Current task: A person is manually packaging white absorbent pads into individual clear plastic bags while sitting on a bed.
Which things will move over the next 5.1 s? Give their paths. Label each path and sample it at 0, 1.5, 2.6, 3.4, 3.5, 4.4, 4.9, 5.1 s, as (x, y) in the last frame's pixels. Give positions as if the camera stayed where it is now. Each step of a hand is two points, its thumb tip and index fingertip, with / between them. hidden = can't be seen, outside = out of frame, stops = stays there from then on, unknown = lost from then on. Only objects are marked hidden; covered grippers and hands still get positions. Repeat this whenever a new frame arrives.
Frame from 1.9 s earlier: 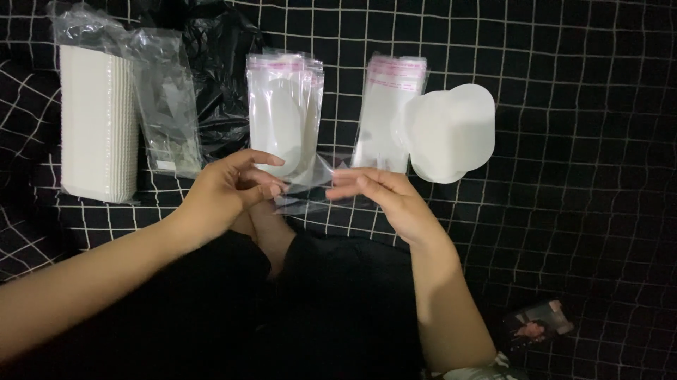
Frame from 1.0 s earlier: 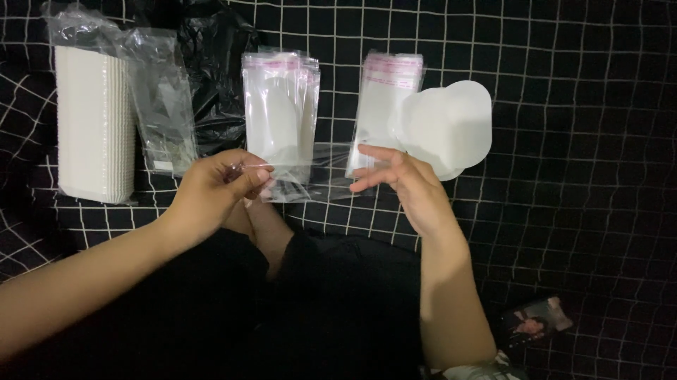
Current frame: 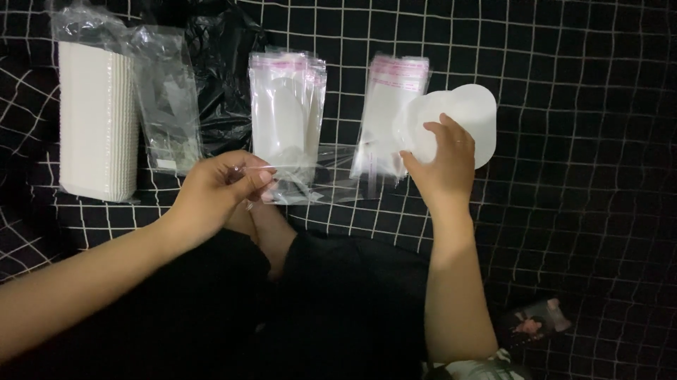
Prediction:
clear plastic bag with pink strip: (319, 174) (306, 156) (298, 157) (299, 155) (299, 156) (314, 189) (307, 198) (309, 201)
white oval absorbent pad: (415, 129) (374, 142) (381, 140) (402, 141) (400, 143) (362, 186) (333, 203) (327, 207)
left hand: (272, 177)/(276, 173) (250, 159)/(254, 156) (245, 163)/(248, 162) (245, 163)/(249, 162) (244, 162)/(248, 161) (257, 182)/(265, 184) (270, 195)/(277, 180) (273, 197)/(278, 174)
right hand: (406, 155)/(427, 129) (362, 163)/(380, 150) (368, 151)/(391, 132) (411, 144)/(426, 119) (415, 147)/(426, 124) (373, 200)/(395, 154) (332, 216)/(344, 177) (326, 218)/(335, 184)

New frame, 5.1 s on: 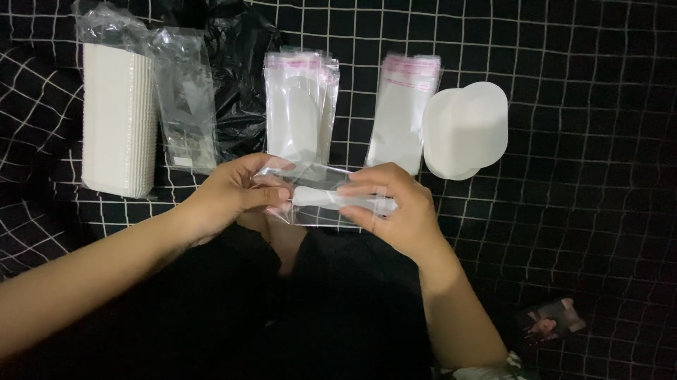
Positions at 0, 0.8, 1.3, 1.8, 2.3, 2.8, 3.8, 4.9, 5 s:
clear plastic bag with pink strip: (323, 196) (320, 182) (320, 192) (316, 194) (315, 193) (312, 195) (307, 194) (307, 211) (311, 211)
white oval absorbent pad: (343, 199) (347, 180) (334, 191) (321, 195) (317, 192) (312, 195) (301, 190) (314, 218) (316, 219)
left hand: (288, 192)/(292, 170) (281, 182)/(286, 163) (284, 186)/(288, 163) (285, 189)/(286, 166) (283, 187)/(287, 167) (280, 188)/(288, 167) (279, 186)/(289, 166) (300, 208)/(332, 175) (307, 227)/(338, 178)
right hand: (340, 213)/(349, 179) (392, 197)/(391, 187) (376, 199)/(377, 195) (365, 199)/(364, 207) (350, 212)/(353, 209) (353, 207)/(354, 206) (340, 208)/(341, 204) (324, 218)/(333, 220) (321, 222)/(329, 224)

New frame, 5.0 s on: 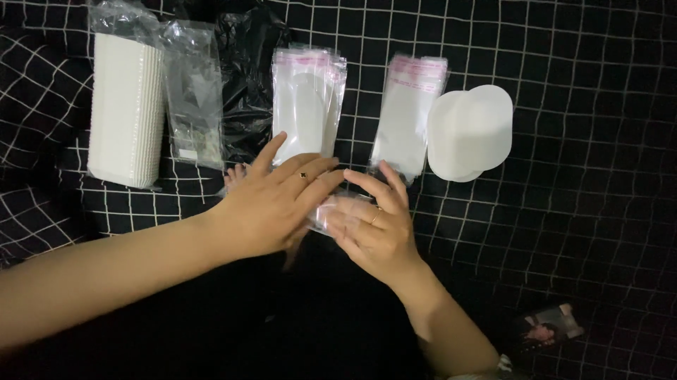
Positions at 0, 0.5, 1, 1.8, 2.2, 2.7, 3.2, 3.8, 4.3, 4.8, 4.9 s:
clear plastic bag with pink strip: (312, 206) (301, 194) (284, 178) (291, 174) (290, 174) (293, 185) (272, 179) (264, 189) (324, 146) (307, 141) (331, 138)
white oval absorbent pad: (317, 213) (308, 203) (262, 168) (292, 179) (306, 185) (279, 178) (261, 176) (251, 187) (313, 137) (298, 135) (319, 133)
left hand: (308, 222)/(341, 173) (309, 229)/(337, 169) (318, 217)/(358, 175) (317, 197)/(349, 169) (300, 205)/(329, 154) (311, 218)/(340, 173) (326, 216)/(365, 207) (329, 229)/(371, 212) (305, 151)/(273, 70) (272, 136)/(266, 97) (287, 161)/(282, 113)
right hand: (322, 216)/(330, 219) (325, 212)/(325, 206) (320, 213)/(318, 200) (318, 211)/(325, 197) (330, 212)/(332, 190) (330, 200)/(334, 199) (325, 217)/(335, 206) (323, 217)/(323, 199) (365, 184)/(365, 168) (420, 173)/(401, 184) (434, 163)/(423, 161)

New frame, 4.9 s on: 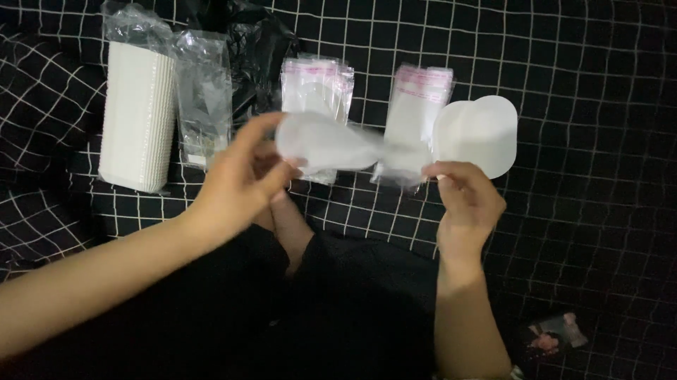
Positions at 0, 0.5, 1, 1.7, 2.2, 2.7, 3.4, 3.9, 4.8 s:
clear plastic bag with pink strip: (341, 148) (331, 200) (338, 200) (332, 204) (330, 191) (342, 199) (341, 166) (302, 119) (304, 119)
white oval absorbent pad: (329, 142) (329, 198) (335, 197) (328, 200) (325, 185) (336, 194) (335, 175) (299, 134) (303, 132)
left hand: (298, 170)/(293, 123) (301, 198)/(315, 164) (305, 177)/(310, 138) (311, 193)/(314, 144) (301, 170)/(300, 157) (298, 173)/(299, 161) (292, 198)/(300, 192) (273, 167)/(276, 159) (287, 172)/(259, 144)
right hand: (442, 174)/(431, 172) (382, 188)/(412, 140) (356, 218)/(353, 201) (349, 221)/(350, 207) (357, 206)/(352, 199) (380, 199)/(375, 180) (425, 169)/(464, 127) (450, 162)/(480, 131) (451, 158)/(471, 133)

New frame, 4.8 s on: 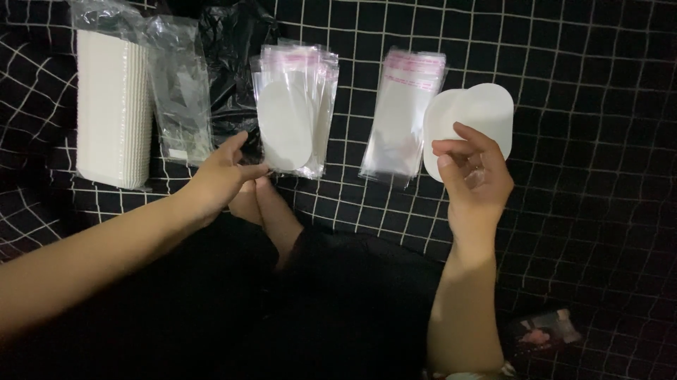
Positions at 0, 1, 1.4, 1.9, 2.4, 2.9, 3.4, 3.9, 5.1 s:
left hand: (269, 170)/(241, 138) (232, 172)/(250, 137) (246, 188)/(276, 176) (244, 201)/(271, 202) (242, 207)/(273, 202) (246, 210)/(276, 203) (239, 208)/(269, 201) (230, 213)/(261, 197) (228, 214)/(258, 198)
right hand: (439, 154)/(461, 127) (431, 152)/(448, 127) (438, 151)/(455, 127) (472, 165)/(509, 122) (482, 185)/(495, 155) (389, 170)/(390, 144) (379, 173)/(379, 148) (383, 180)/(374, 146) (384, 156)/(386, 155)

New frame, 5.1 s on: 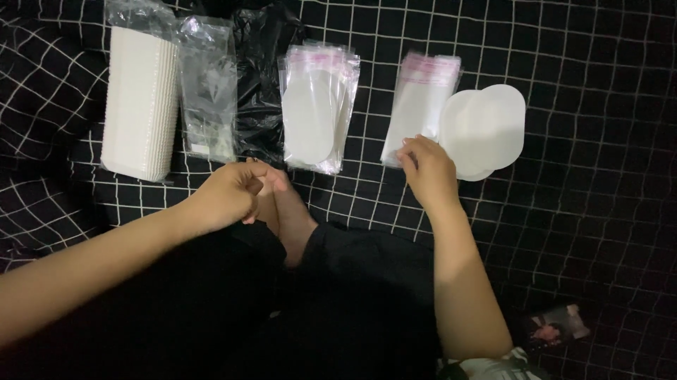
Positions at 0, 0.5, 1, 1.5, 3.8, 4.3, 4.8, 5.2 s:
clear plastic bag with pink strip: (421, 112) (421, 112) (422, 111) (426, 113) (301, 151) stops
left hand: (251, 206)/(280, 192) (255, 206)/(285, 190) (257, 203)/(285, 189) (279, 195)/(288, 191) (290, 161)/(307, 162) (285, 161)/(304, 161) (282, 161)/(298, 163) (282, 162)/(299, 164)
right hand: (399, 155)/(401, 155) (395, 152)/(405, 159) (405, 142)/(406, 144) (435, 132)/(439, 138) unknown

